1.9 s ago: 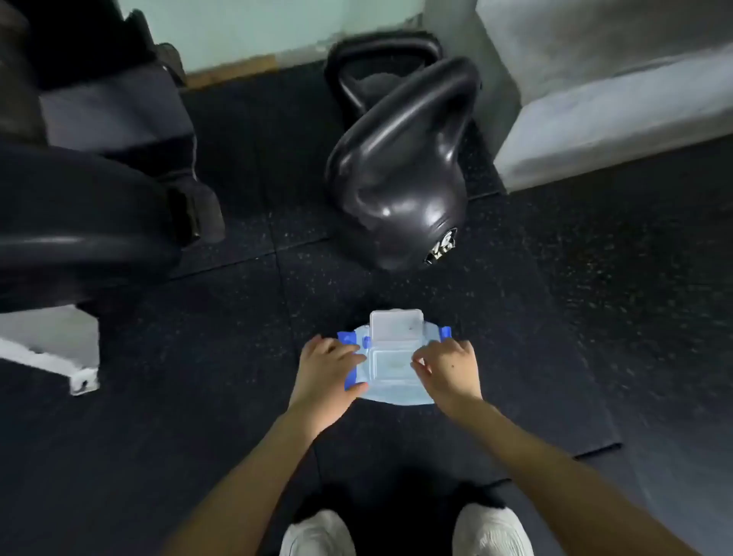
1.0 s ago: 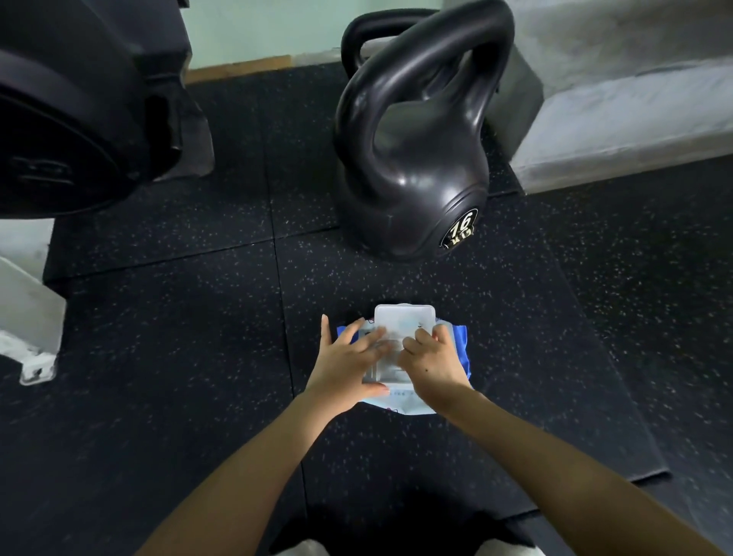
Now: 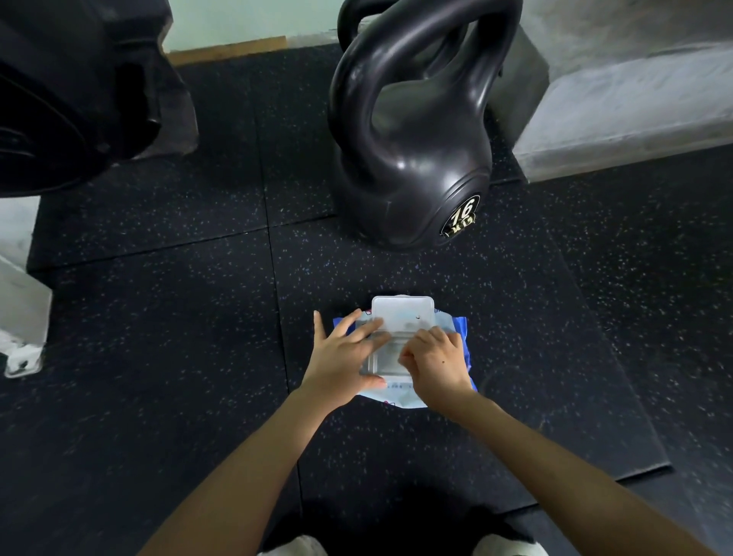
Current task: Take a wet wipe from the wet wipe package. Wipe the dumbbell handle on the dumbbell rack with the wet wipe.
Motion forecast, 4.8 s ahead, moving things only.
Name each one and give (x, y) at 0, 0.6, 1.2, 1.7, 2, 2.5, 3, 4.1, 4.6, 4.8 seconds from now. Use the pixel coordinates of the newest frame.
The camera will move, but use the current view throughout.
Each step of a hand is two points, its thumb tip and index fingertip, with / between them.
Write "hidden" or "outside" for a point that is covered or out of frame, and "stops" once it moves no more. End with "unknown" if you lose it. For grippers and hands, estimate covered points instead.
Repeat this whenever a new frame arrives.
white wet wipe: hidden (417, 346) (445, 318) (490, 102) hidden hidden hidden hidden hidden hidden
left hand: (386, 374)/(391, 326) (383, 374)/(386, 329) (416, 356)/(408, 299) (424, 142)/(413, 115) unknown
right hand: (405, 365)/(410, 368) (442, 334)/(438, 346) (485, 275)/(483, 290) (559, 30)/(523, 10) unknown

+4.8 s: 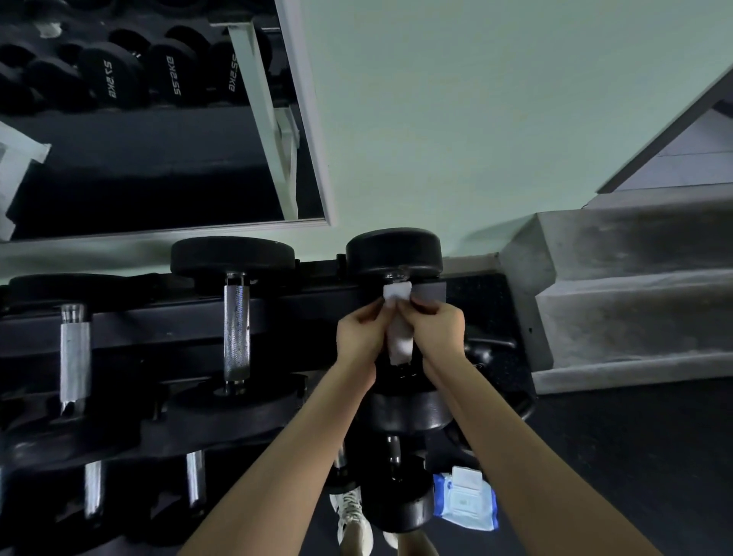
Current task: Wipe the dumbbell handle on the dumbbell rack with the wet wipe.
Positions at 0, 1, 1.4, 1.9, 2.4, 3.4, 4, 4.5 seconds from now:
white wet wipe: (399, 324) (400, 318) (399, 316) (398, 316) (397, 324) (399, 331) (397, 330) (395, 302)
left hand: (397, 301)/(393, 300) (394, 290)/(399, 289) (400, 281)/(407, 295) (398, 284)/(401, 292) (402, 325)/(397, 296) (400, 358)/(391, 304) (400, 348)/(389, 295) (387, 285)/(384, 282)
right hand: (395, 300)/(397, 300) (398, 288)/(396, 285) (394, 285)/(394, 285) (394, 285)/(394, 286) (396, 303)/(399, 294) (398, 360)/(403, 353) (395, 343)/(398, 337) (397, 282)/(394, 286)

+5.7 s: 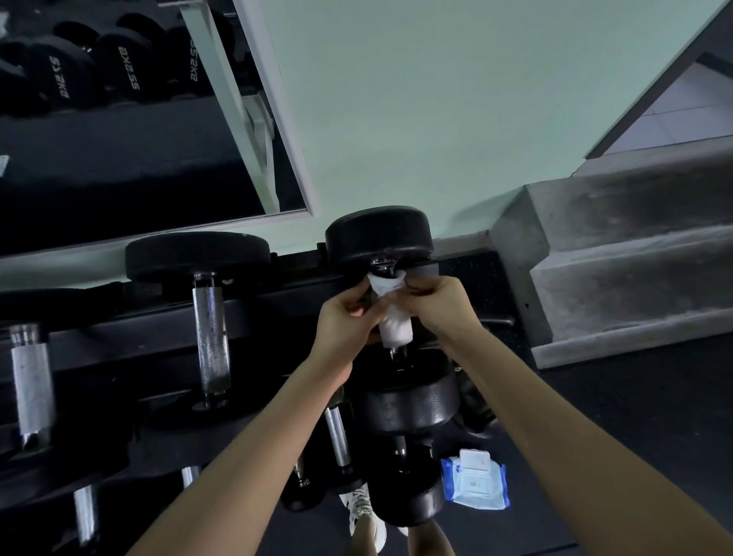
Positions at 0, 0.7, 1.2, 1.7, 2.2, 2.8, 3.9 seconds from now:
white wet wipe: (392, 310) (414, 321) (200, 361) (111, 426) (198, 336) (211, 318) (186, 346)
left hand: (390, 301)/(383, 279) (361, 325)/(349, 298) (175, 336)/(197, 329) (89, 378)/(89, 358) (176, 320)/(186, 325) (201, 295)/(200, 301) (180, 340)/(172, 333)
right hand: (388, 299)/(388, 293) (429, 318)/(426, 299) (218, 375)/(209, 338) (155, 402)/(151, 408) (217, 319)/(227, 325) (223, 298)/(213, 297) (198, 339)/(214, 333)

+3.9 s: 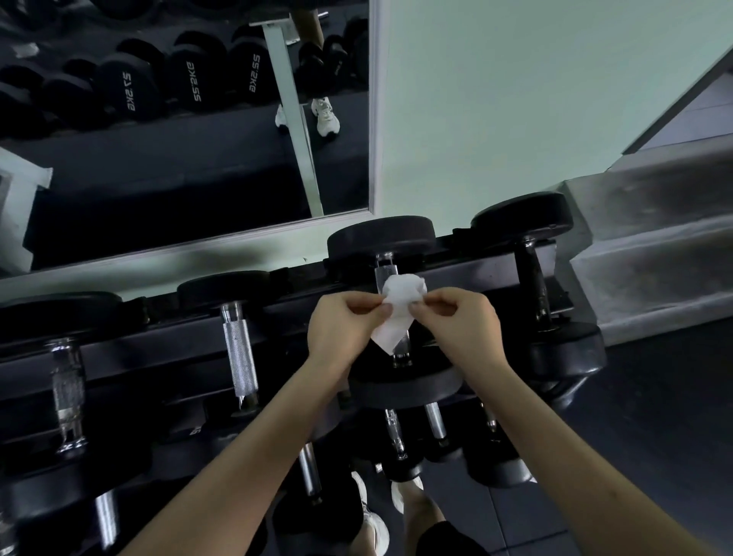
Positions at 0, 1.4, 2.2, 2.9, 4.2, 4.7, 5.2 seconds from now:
white wet wipe: (399, 310) (397, 298) (414, 298) (393, 290) (403, 302) (393, 311) (393, 313)
left hand: (393, 305)/(391, 299) (395, 288)/(383, 283) (411, 305)/(409, 296) (397, 301)/(384, 278) (396, 317)/(382, 279) (357, 309)/(354, 298) (389, 313)/(379, 302)
right hand: (410, 303)/(415, 299) (409, 308)/(392, 288) (419, 284)/(415, 281) (393, 279)/(394, 269) (400, 296)/(400, 282) (392, 303)/(397, 294) (413, 308)/(409, 296)

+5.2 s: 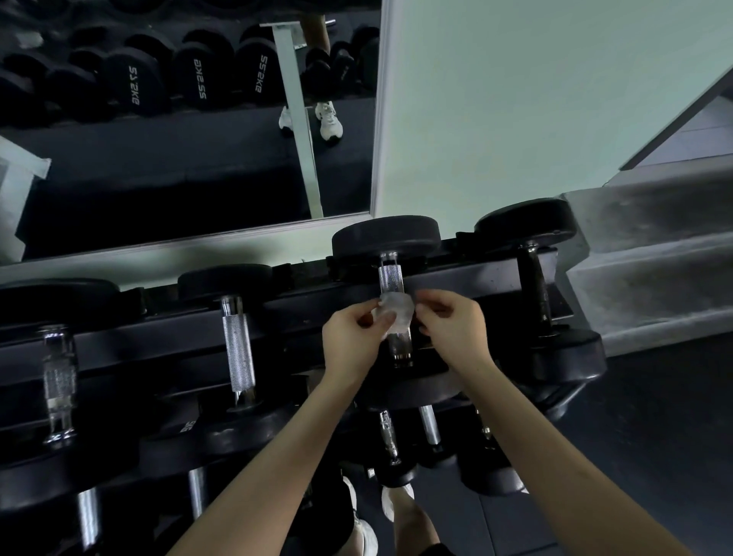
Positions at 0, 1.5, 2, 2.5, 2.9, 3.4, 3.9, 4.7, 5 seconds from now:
white wet wipe: (395, 312) (388, 279) (392, 302) (383, 313) (387, 332) (387, 307) (297, 334) (213, 366) (279, 343)
left hand: (392, 312)/(382, 300) (394, 298)/(380, 272) (395, 324)/(390, 296) (387, 290)/(396, 300) (395, 322)/(394, 327) (394, 323)/(383, 301) (296, 348)/(303, 313) (206, 347)/(202, 353) (172, 331)/(173, 349)
right hand: (416, 307)/(412, 296) (391, 283)/(400, 290) (387, 312)/(401, 295) (400, 314)/(415, 284) (420, 332)/(429, 302) (409, 321)/(415, 298) (291, 339)/(299, 292) (231, 341)/(238, 364) (294, 316)/(305, 335)

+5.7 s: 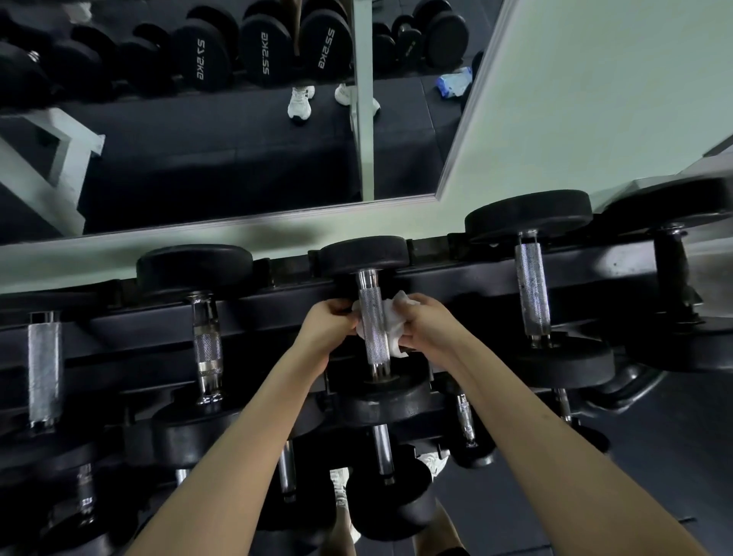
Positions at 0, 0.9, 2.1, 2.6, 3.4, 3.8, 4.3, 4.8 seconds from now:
white wet wipe: (387, 322) (378, 325) (367, 282) (368, 287) (376, 322) (382, 321) (373, 324) (373, 328)
left hand: (359, 313)/(363, 308) (351, 305)/(349, 311) (372, 275)/(371, 283) (377, 279)/(374, 289) (383, 330)/(380, 334) (382, 327)/(370, 314) (372, 305)/(371, 308) (372, 307)/(364, 308)
right hand: (392, 294)/(390, 305) (399, 307)/(403, 316) (369, 277)/(369, 279) (371, 286)/(369, 290) (381, 326)/(379, 331) (407, 311)/(399, 286) (382, 296)/(377, 285) (378, 301)/(385, 303)

